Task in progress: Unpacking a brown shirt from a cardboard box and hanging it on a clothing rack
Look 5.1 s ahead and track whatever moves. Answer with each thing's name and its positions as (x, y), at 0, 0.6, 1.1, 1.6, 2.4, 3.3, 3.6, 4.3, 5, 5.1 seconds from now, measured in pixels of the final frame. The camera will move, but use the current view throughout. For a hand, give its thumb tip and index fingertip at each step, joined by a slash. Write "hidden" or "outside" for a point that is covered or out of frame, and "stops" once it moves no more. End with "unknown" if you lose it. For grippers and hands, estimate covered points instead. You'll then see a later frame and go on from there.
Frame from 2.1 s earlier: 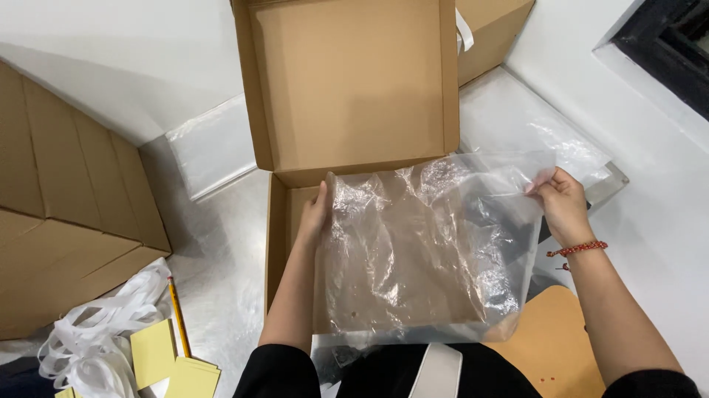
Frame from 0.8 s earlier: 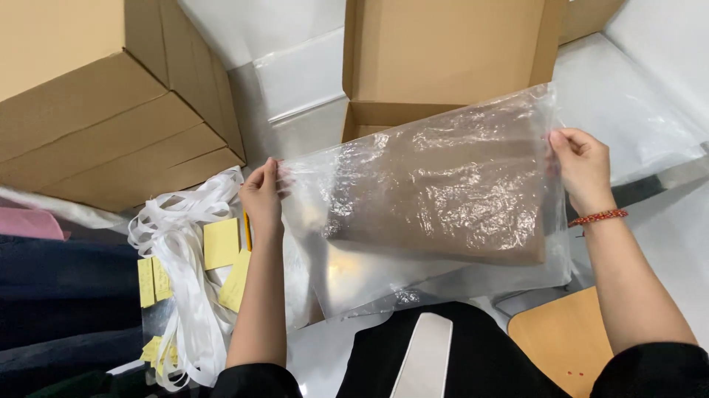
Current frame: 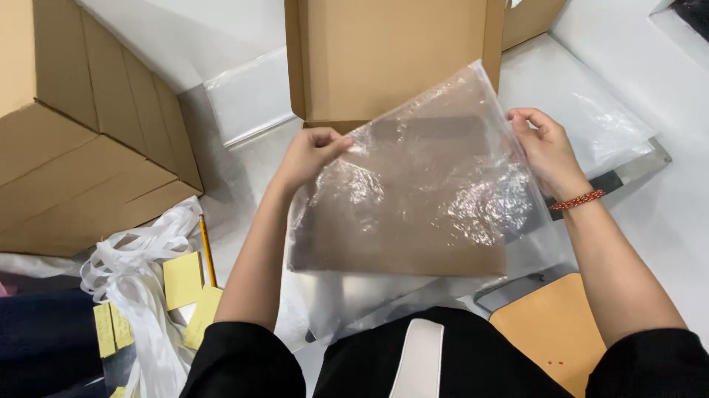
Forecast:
clear plastic bag: (421, 199) (333, 205) (318, 243) (406, 195) (583, 162) (557, 121) (550, 117) (553, 107) stops
brown cardboard box with hinged lid: (397, 127) (397, 127) (397, 127) (397, 127) (397, 127) (397, 127) (397, 127) (397, 127) (391, 139) (387, 144)
left hand: (351, 145)/(348, 149) (217, 143)/(225, 149) (201, 161)/(210, 163) (258, 160)/(273, 180) (512, 94)/(503, 63) (517, 136)/(489, 131) (526, 136)/(494, 132) (529, 140)/(500, 130) (334, 162)/(337, 157) (292, 195)/(293, 183)
right hand: (512, 116)/(505, 114) (442, 156)/(446, 152) (411, 234)/(403, 228) (563, 149)/(554, 155) (685, 204)/(672, 206) (575, 161)/(570, 151) (557, 174)/(548, 179) (597, 157)/(594, 165) (468, 23)/(477, 36) (461, 39)/(475, 50)

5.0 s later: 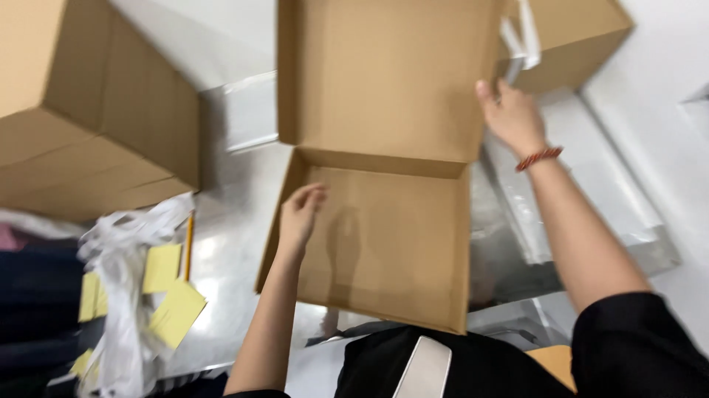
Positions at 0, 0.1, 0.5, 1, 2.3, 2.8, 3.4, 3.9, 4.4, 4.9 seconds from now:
brown cardboard box with hinged lid: (382, 177) (383, 178) (385, 179) (387, 188) (373, 233) (383, 221) (370, 214) (378, 190) (380, 164) (386, 163)
left hand: (319, 191)/(324, 185) (277, 211)/(280, 200) (270, 235)/(279, 224) (270, 229)/(279, 220) (252, 238)/(267, 230) (285, 252)/(286, 236) (179, 228)/(213, 196) (223, 197)/(220, 181) (239, 152)/(244, 107) (242, 153)/(239, 100)
right hand: (478, 79)/(492, 89) (474, 90)/(490, 102) (493, 106)/(498, 125) (490, 173)/(484, 190) (527, 286)/(524, 276) (485, 302)/(477, 288) (521, 287)/(533, 239) (522, 218)/(546, 183) (520, 173)/(538, 124) (535, 176)/(545, 125)

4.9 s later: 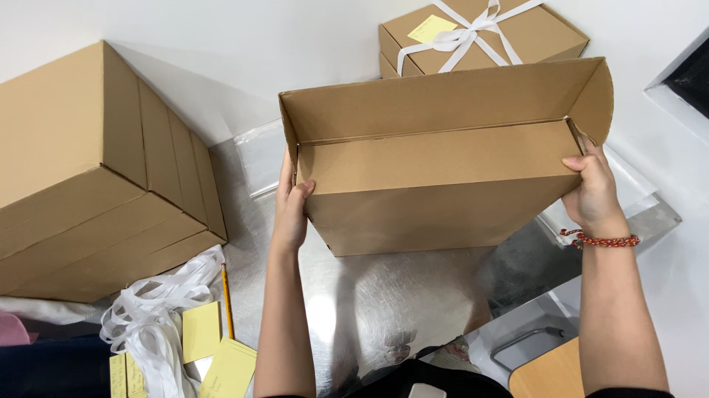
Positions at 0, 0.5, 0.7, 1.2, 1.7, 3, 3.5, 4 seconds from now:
brown cardboard box with hinged lid: (434, 175) (437, 183) (437, 184) (434, 195) (436, 204) (305, 177) outside outside
left hand: (309, 185)/(294, 139) (312, 189)/(296, 144) (313, 193)/(296, 148) (305, 202)/(294, 155) (271, 213)/(296, 169) (180, 304)/(97, 267) outside outside
right hand: (569, 160)/(564, 119) (572, 166)/(569, 135) (573, 171)/(569, 141) (574, 178)/(588, 122) (574, 192)/(580, 152) (458, 210)/(525, 147) (163, 248)/(171, 170) (62, 185)/(61, 114)

